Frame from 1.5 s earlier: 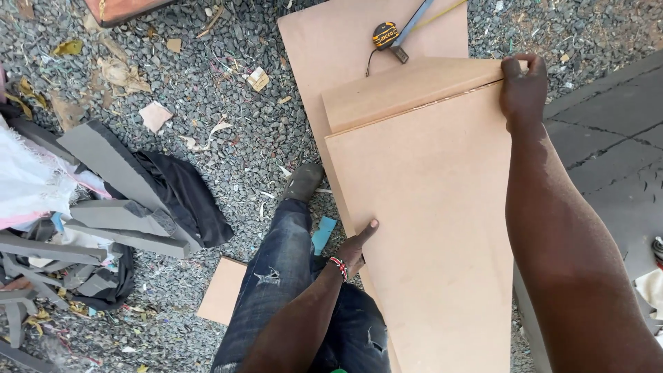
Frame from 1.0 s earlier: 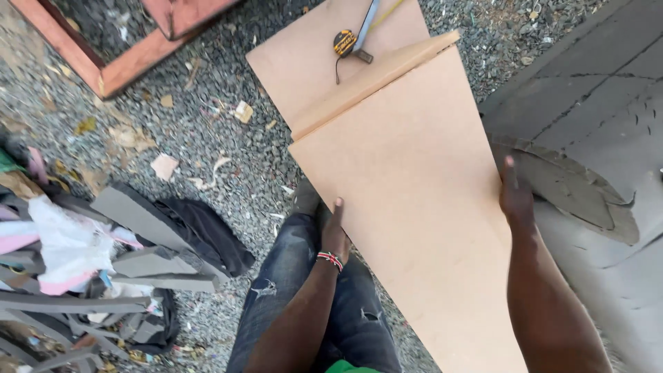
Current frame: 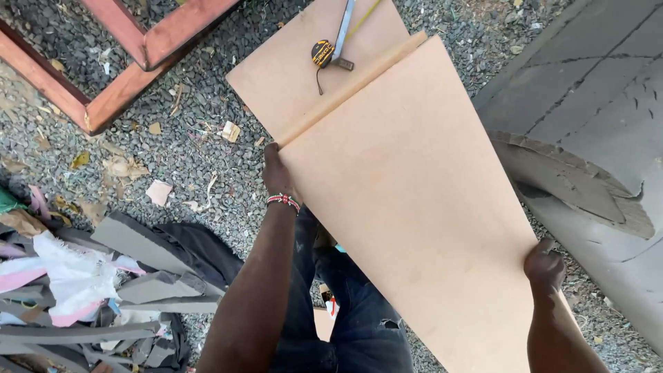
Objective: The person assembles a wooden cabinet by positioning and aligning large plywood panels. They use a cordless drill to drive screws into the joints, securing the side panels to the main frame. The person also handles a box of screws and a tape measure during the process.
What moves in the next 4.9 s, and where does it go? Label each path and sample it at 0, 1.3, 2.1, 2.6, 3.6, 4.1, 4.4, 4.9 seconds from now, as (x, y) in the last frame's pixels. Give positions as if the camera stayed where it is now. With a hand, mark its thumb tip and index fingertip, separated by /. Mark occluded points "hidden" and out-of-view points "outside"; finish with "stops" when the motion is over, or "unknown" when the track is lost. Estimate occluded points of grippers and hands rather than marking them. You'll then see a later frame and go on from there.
long plywood panel: (461, 275) (461, 280) (495, 299) (476, 300) outside stops
orange cordless drill: hidden hidden hidden hidden (233, 358) (267, 344) outside outside
cardboard box of screws: (330, 305) (330, 305) (330, 305) (330, 305) (330, 305) (327, 300) (331, 325) outside
left hand: (275, 143)/(285, 154) (275, 150)/(280, 158) (281, 144)/(267, 150) (314, 188)/(296, 190) (299, 262)/(293, 258) (318, 283)/(329, 277) (334, 303)/(333, 295) outside
right hand: (543, 240)/(550, 251) (548, 232)/(535, 249) unknown

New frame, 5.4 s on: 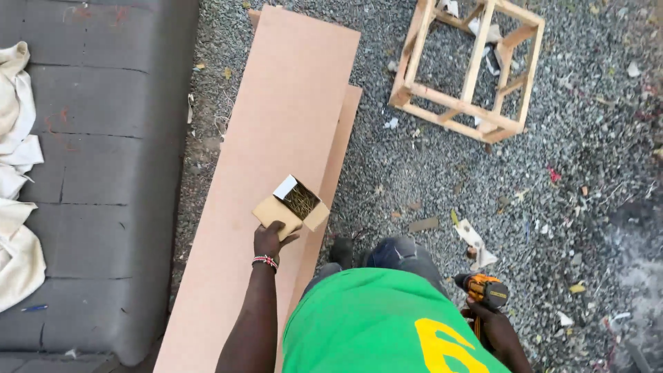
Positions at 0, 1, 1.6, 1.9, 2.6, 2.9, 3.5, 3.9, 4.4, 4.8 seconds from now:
long plywood panel: (254, 197) (254, 197) (254, 197) (254, 197) (260, 178) (268, 177) (269, 186) (264, 184) stops
orange cordless drill: (482, 303) (407, 10) (318, 6) (315, 14) (297, 11) stops
cardboard box of screws: (295, 202) (315, 99) (299, 115) stops
left hand: (285, 226)/(285, 221) (322, 109)/(314, 120) (285, 102)/(286, 113) (263, 80)/(262, 86) (274, 39)/(260, 44) (282, 9)/(255, 24) (275, 17)/(253, 23) (268, 20)/(255, 24) stops
right hand: (469, 302)/(464, 307) outside/(403, 1) (315, 11)/(312, 15) (319, 17)/(315, 26) outside/(317, 12) (339, 34)/(360, 44) (360, 58)/(372, 68) (350, 53)/(361, 66) (350, 58)/(359, 70) (349, 57)/(355, 69)

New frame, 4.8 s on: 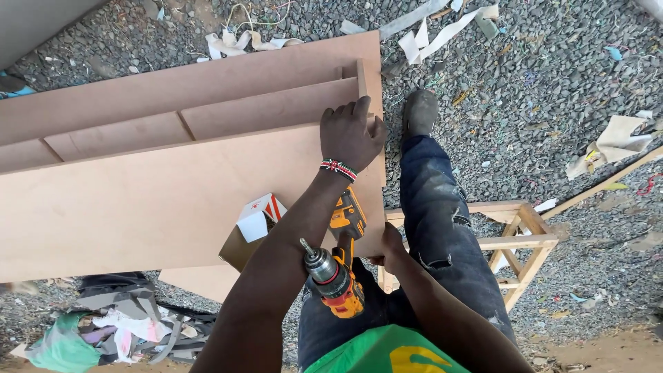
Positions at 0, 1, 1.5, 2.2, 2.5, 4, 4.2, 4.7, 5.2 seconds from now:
long plywood panel: (145, 212) (151, 208) (152, 206) (126, 180) (180, 180) (146, 184) (145, 188) (144, 188) (151, 201)
left hand: (377, 119)/(368, 99) (375, 113)/(371, 104) (376, 118)/(365, 106) (368, 96)/(349, 82) (356, 92)/(356, 76) (353, 93)/(347, 84) (356, 95)/(349, 85) (357, 104)/(357, 93) (357, 102)/(353, 91)
right hand: (385, 221)/(374, 227) (386, 221)/(374, 229) (385, 227)/(376, 228) (369, 240)/(372, 244) (374, 246)/(373, 254) (371, 228)/(366, 220) (372, 228)/(367, 221) (367, 237)/(362, 225) (370, 237)/(362, 219)

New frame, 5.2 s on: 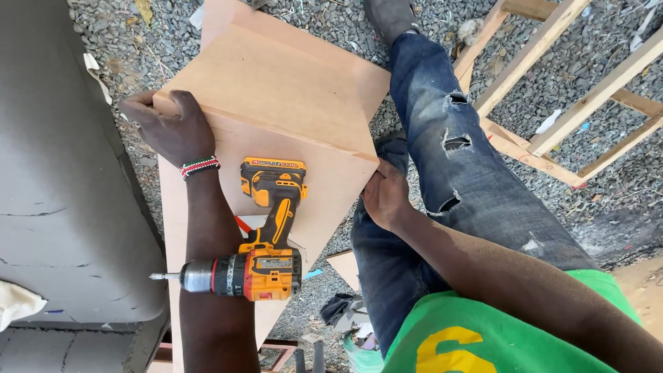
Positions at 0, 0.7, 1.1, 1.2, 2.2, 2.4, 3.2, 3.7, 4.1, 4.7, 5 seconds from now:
long plywood panel: (233, 275) (229, 277) (212, 276) (210, 277) (190, 281) (187, 296) (183, 295) (166, 302) (203, 284) (265, 296) (279, 289)
left hand: (174, 93)/(150, 95) (186, 98)/(152, 95) (187, 98)/(157, 97) (186, 97)/(158, 97) (182, 96)/(155, 92) (180, 97)/(154, 96) (164, 107)/(152, 110) (163, 105)/(148, 109) (191, 99)/(158, 106) (181, 82)/(151, 87) (162, 85)/(144, 96)
right hand: (380, 157)/(364, 147) (375, 150)/(366, 148) (366, 148)/(364, 153) (365, 147)/(363, 153) (382, 150)/(376, 147) (359, 136)/(354, 132) (339, 113)/(335, 123) (306, 131)/(313, 127) (393, 141)/(380, 127) (365, 165)/(381, 176) (362, 166)/(376, 176)

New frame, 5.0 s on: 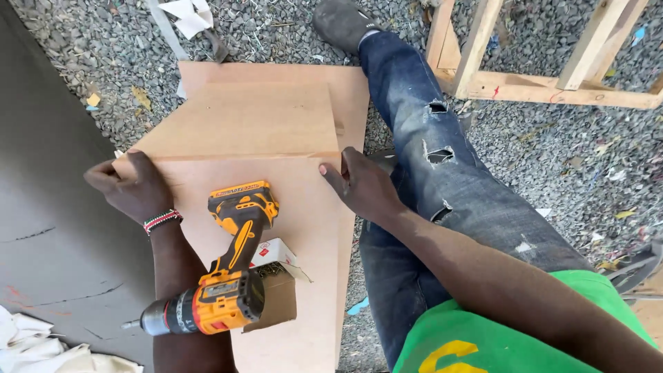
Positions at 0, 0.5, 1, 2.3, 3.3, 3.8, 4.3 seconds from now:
right hand: (323, 168)/(348, 175) (320, 165)/(330, 175) (314, 173)/(337, 171) (338, 190)/(338, 150) (325, 197)/(339, 148) (326, 205)/(342, 150) (326, 181)/(342, 143)

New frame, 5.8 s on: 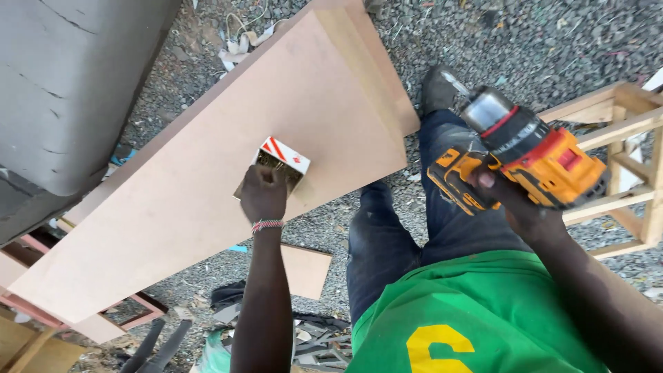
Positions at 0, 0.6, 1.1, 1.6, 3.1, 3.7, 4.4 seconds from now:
orange cordless drill: (515, 161) (490, 215) (489, 234) (493, 193) (422, 122) (411, 131) (407, 141)
left hand: (270, 173)/(270, 176) (382, 152)/(385, 150) (369, 181)/(378, 183) (341, 187)/(348, 186) (400, 117)/(402, 121) stops
right hand: (484, 178)/(484, 172) (481, 235)/(481, 194) (486, 265)/(481, 244) (499, 222)/(484, 192) (444, 140)/(423, 118) (431, 151)/(420, 127) (426, 163)/(421, 136)

